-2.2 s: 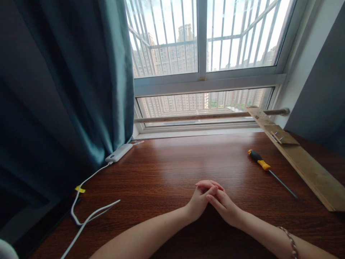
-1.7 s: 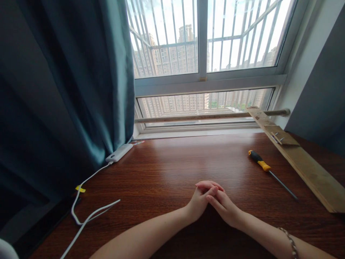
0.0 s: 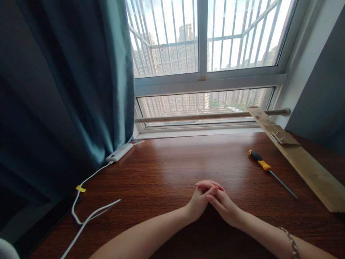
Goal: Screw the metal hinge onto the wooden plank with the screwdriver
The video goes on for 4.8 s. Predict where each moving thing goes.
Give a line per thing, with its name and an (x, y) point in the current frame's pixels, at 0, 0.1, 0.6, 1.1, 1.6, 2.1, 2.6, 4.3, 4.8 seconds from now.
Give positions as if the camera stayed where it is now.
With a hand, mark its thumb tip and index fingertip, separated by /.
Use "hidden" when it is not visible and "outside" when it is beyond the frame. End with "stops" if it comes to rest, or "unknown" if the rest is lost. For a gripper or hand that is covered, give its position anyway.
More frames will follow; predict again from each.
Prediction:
left hand: (217, 186)/(222, 195) (217, 186)/(221, 195) (217, 186)/(222, 196) (217, 186)/(221, 196) (217, 186)/(222, 196) (217, 186)/(223, 193) (217, 186)/(224, 193) (226, 192)/(225, 199) (305, 173)/(293, 171)
right hand: (206, 196)/(198, 187) (206, 196)/(198, 187) (206, 196)/(198, 188) (206, 195)/(198, 188) (206, 196)/(198, 188) (206, 195)/(199, 188) (206, 195)/(199, 187) (314, 161)/(314, 162) (315, 166)/(314, 174)

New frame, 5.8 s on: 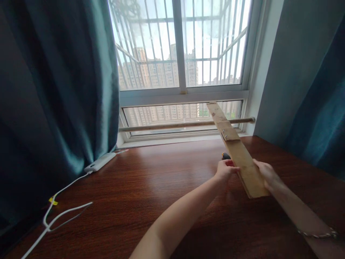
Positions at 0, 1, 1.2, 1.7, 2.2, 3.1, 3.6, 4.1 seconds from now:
long wooden plank: (237, 150) (190, 170) stops
black and yellow screwdriver: (226, 157) (226, 157) (226, 157) (226, 157) (226, 157) (226, 157) (218, 145) (208, 132)
small wooden block with metal hinge: (230, 135) (183, 152) (183, 152) (183, 151) (185, 151) (170, 150) (170, 153) (171, 154)
left hand: (243, 170)/(239, 164) (188, 189)/(191, 181) (188, 189)/(191, 181) (186, 169)/(182, 155) (190, 158)/(183, 145) (181, 155)/(178, 153) stops

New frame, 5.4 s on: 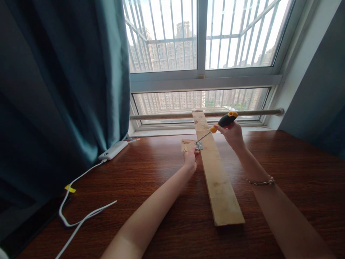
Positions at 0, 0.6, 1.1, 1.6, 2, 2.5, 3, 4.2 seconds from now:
black and yellow screwdriver: hidden (215, 126) (214, 128) (215, 129) (216, 131) (215, 130) (214, 131) (211, 132)

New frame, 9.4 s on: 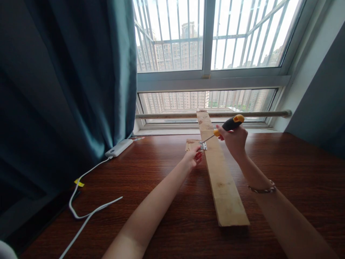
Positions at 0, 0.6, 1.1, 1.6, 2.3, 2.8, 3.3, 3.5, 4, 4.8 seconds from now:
black and yellow screwdriver: (219, 132) (218, 133) (218, 131) (217, 132) (217, 131) (216, 132) (251, 130) (245, 143) (234, 148) (235, 155)
right hand: (216, 125)/(224, 129) (215, 126)/(223, 130) (215, 125)/(222, 129) (213, 127)/(221, 130) (213, 127)/(220, 129) (214, 126)/(224, 128) (252, 116)/(249, 120) (238, 135)/(244, 133) (228, 150)/(232, 147) (204, 145)/(203, 142)

